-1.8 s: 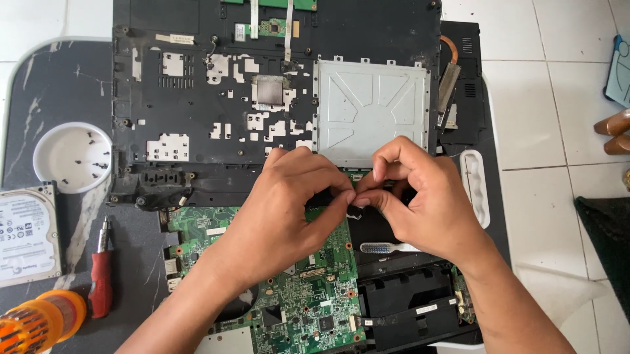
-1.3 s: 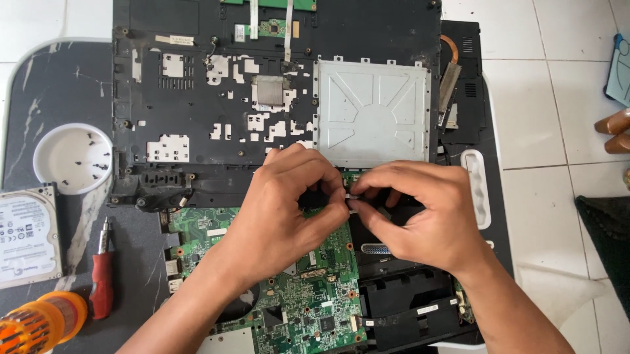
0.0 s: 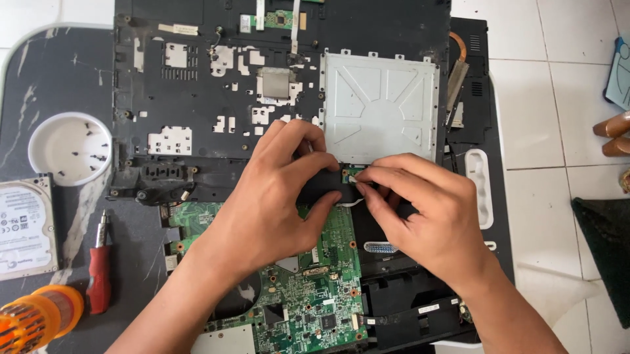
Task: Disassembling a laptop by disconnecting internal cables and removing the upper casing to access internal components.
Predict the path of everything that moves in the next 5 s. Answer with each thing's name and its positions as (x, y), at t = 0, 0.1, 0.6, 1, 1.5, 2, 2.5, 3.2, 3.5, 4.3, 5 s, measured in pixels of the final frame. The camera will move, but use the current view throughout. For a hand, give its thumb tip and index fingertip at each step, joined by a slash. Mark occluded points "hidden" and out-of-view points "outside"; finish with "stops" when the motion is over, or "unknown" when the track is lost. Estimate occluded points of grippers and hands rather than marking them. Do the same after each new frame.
right hand: (362, 183)/(362, 177) (365, 182)/(362, 175) (364, 180)/(361, 171) (362, 179)/(358, 171) (362, 176)/(356, 170) (363, 175)/(358, 171) (363, 173)/(357, 169) (361, 175)/(358, 172) (361, 175)/(357, 173) (359, 174)/(356, 171) (362, 172)/(357, 164)

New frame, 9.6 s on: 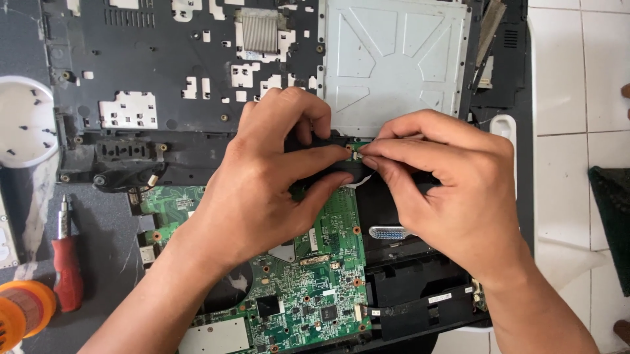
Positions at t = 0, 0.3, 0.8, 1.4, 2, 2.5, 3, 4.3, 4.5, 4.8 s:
left hand: (351, 174)/(344, 158) (350, 175)/(345, 152) (352, 178)/(345, 154) (357, 176)/(354, 163) (360, 174)/(358, 171) (357, 175)/(345, 181) (353, 181)/(346, 148) stops
right hand: (369, 151)/(365, 148) (368, 150)/(366, 145) (376, 157)/(371, 153) (366, 178)/(385, 180) (364, 174)/(385, 183) (363, 177)/(365, 165) (380, 151)/(377, 148) (386, 147)/(380, 153) (385, 149)/(382, 154) (380, 148)/(381, 158)

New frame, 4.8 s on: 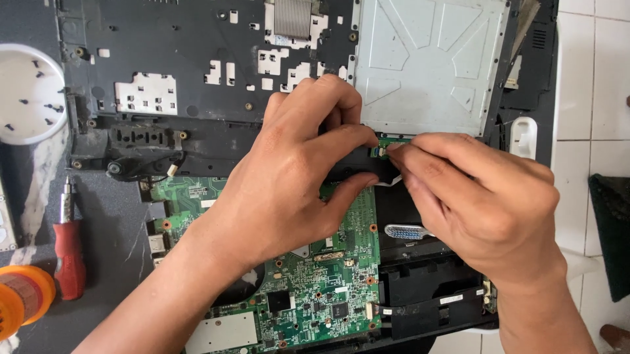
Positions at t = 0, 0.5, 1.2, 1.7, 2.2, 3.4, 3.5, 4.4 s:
left hand: (372, 176)/(369, 146) (379, 178)/(377, 145) (379, 180)/(379, 148) (377, 180)/(377, 145) (378, 180)/(377, 147) (381, 179)/(374, 160) (378, 176)/(368, 163) (361, 123)/(352, 150)
right hand: (405, 147)/(406, 158) (409, 151)/(408, 154) (401, 151)/(403, 148) (406, 156)/(408, 151) (408, 148)/(409, 158) (392, 177)/(405, 155) (395, 171)/(402, 157) (402, 176)/(406, 162)

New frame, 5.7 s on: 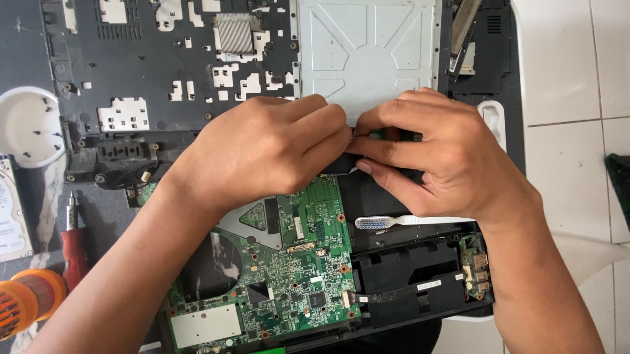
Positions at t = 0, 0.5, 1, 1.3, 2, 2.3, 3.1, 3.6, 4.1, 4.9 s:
thin white cable with connector: (352, 171) (353, 172) (335, 175) (328, 174) (326, 171) (329, 172) (338, 172) (332, 171) (347, 177) (354, 179)
left hand: (328, 115)/(326, 133) (284, 131)/(316, 141) (320, 161)/(318, 131) (311, 156)/(313, 129) (306, 154)/(312, 126) (307, 153)/(310, 124) (316, 158)/(312, 126) (320, 138)/(313, 147) (329, 157)/(334, 146) (333, 155)/(336, 144)
right hand: (354, 158)/(353, 152) (352, 155)/(347, 149) (331, 139)/(341, 137) (333, 136)/(339, 134) (328, 132)/(339, 140) (325, 136)/(338, 136) (344, 132)/(347, 128) (337, 136)/(343, 131) (344, 139)/(345, 133) (350, 140)/(351, 127)

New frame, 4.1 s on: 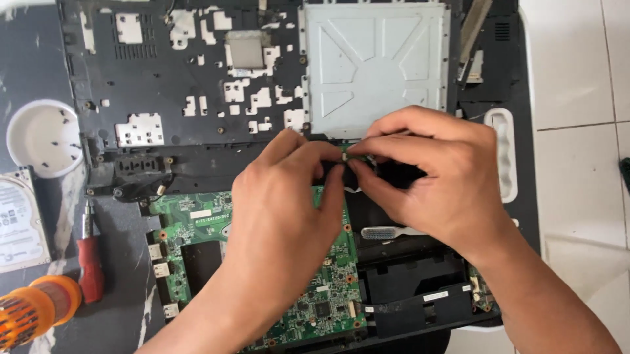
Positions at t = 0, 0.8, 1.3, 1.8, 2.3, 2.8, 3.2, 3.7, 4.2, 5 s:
thin white cable with connector: (353, 190) (360, 192) (361, 193) (361, 194) (361, 194) (362, 194) (342, 193) (350, 194) (354, 192) (340, 196)
left hand: (335, 170)/(340, 159) (339, 168)/(342, 157) (345, 173)/(349, 165) (341, 164)/(343, 173) (340, 163)/(335, 176) (335, 193)/(326, 172) (307, 196)/(319, 178) (309, 192)/(314, 178) (307, 190)/(308, 188) (331, 187)/(338, 186)
right hand: (351, 153)/(352, 147) (357, 155)/(357, 143) (358, 156)/(362, 153) (355, 157)/(358, 150) (356, 160)/(362, 151) (350, 169)/(365, 152) (341, 182)/(372, 160) (357, 167)/(385, 172) (352, 170)/(354, 156) (346, 173)/(371, 158)

